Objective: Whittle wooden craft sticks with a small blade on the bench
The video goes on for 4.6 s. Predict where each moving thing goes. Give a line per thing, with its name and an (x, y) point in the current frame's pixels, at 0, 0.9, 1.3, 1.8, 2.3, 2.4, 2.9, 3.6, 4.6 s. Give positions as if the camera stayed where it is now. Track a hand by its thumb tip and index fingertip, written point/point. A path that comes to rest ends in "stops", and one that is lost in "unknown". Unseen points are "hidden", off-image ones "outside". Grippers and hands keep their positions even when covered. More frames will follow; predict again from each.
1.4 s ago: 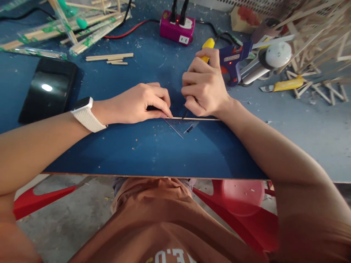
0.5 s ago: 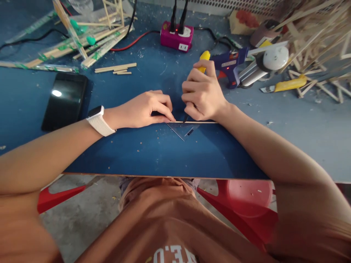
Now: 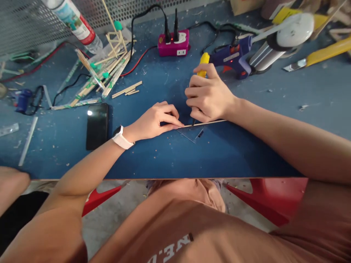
yellow-handled craft knife with dark blade: (199, 86) (200, 86) (201, 88) (190, 89) (189, 89) (189, 88) (189, 88) (189, 87) (191, 85)
right hand: (187, 105)/(198, 107) (189, 105)/(197, 109) (190, 112)/(199, 111) (185, 111)/(193, 112) (185, 112)/(194, 113) (184, 112)/(194, 113) (183, 107)/(192, 112) (183, 107)/(192, 111) (184, 108)/(194, 109)

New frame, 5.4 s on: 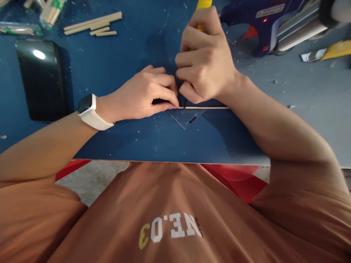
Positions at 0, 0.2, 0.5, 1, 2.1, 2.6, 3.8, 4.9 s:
yellow-handled craft knife with dark blade: (196, 45) (195, 46) (194, 46) (189, 45) (188, 45) (188, 45) (201, 44) (233, 87)
long thin wooden stick: (199, 108) (199, 108) (199, 108) (200, 108) (203, 108) (204, 108) (207, 117) (193, 115)
left hand: (175, 105)/(177, 109) (175, 105)/(177, 109) (175, 107)/(177, 110) (176, 107)/(177, 112) (177, 106)/(176, 111) (177, 106)/(176, 111) (177, 108)/(176, 113) (167, 91)/(170, 97)
right hand: (180, 76)/(189, 84) (179, 76)/(190, 84) (179, 73)/(189, 83) (172, 75)/(185, 86) (168, 79)/(181, 90) (168, 75)/(180, 90) (177, 67)/(187, 76) (208, 113)/(195, 92)

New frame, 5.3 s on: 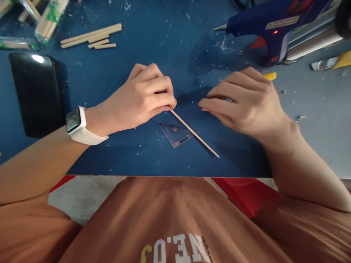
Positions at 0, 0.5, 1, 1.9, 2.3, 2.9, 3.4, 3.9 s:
yellow-handled craft knife with dark blade: (230, 95) (227, 95) (225, 96) (224, 94) (222, 95) (218, 96) (215, 97) (215, 96)
long thin wooden stick: (194, 132) (195, 133) (194, 134) (191, 139) (191, 139) (193, 140) stops
left hand: (171, 104)/(171, 109) (170, 104)/(171, 109) (169, 105)/(173, 111) (173, 109)/(176, 117) (171, 107)/(175, 117) (175, 110)/(175, 115) (177, 110)/(176, 120) (174, 111)/(177, 117)
right hand: (201, 104)/(196, 105) (197, 106)/(191, 107) (195, 105)/(186, 107) (196, 110)/(183, 111) (195, 108)/(184, 111) (185, 112)/(176, 116) (186, 111)/(175, 115) (189, 108)/(178, 111)

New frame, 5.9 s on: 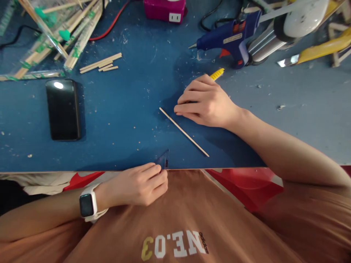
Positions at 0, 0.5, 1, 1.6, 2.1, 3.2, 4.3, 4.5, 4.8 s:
yellow-handled craft knife with dark blade: (199, 94) (198, 94) (198, 95) (198, 97) (196, 96) (204, 93) (198, 103) (209, 95) (207, 97)
small clear triangle ruler: (163, 159) (155, 81) (147, 82) (142, 82) stops
left hand: (161, 179)/(161, 182) (149, 81)/(153, 88) (149, 96)/(154, 88) (164, 111)/(168, 116) (168, 110)/(172, 117) (166, 111)/(173, 118) stops
right hand: (179, 109)/(171, 112) (177, 109)/(172, 111) (179, 110)/(173, 113) (182, 112)/(174, 113) (179, 111)/(172, 115) (183, 109)/(179, 109) (183, 109)/(175, 112) (185, 109)/(180, 110) (185, 109)/(179, 111)

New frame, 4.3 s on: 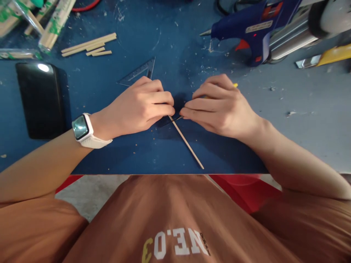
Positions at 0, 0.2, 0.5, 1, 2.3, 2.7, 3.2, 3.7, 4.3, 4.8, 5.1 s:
yellow-handled craft knife with dark blade: (204, 103) (219, 95) (216, 97) (212, 100) (215, 99) (213, 102) (220, 98) (214, 101) (220, 95) stops
right hand: (187, 109)/(177, 111) (189, 109)/(182, 110) (189, 109)/(181, 110) (186, 109)/(177, 112) (189, 109)/(185, 109) (189, 108)/(185, 108) (190, 109)/(186, 108) (190, 106)/(185, 109) (192, 105)/(190, 104) (193, 106)/(187, 107) (195, 105)/(189, 105)

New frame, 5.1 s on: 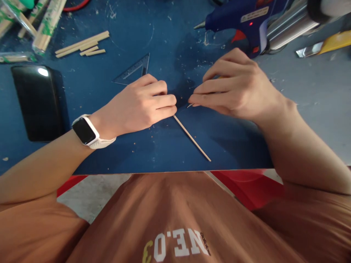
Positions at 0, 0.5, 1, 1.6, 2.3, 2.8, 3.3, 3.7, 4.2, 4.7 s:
yellow-handled craft knife with dark blade: (218, 87) (212, 96) (217, 91) (213, 96) (215, 90) (210, 96) (217, 92) (224, 86) (212, 97) (216, 95)

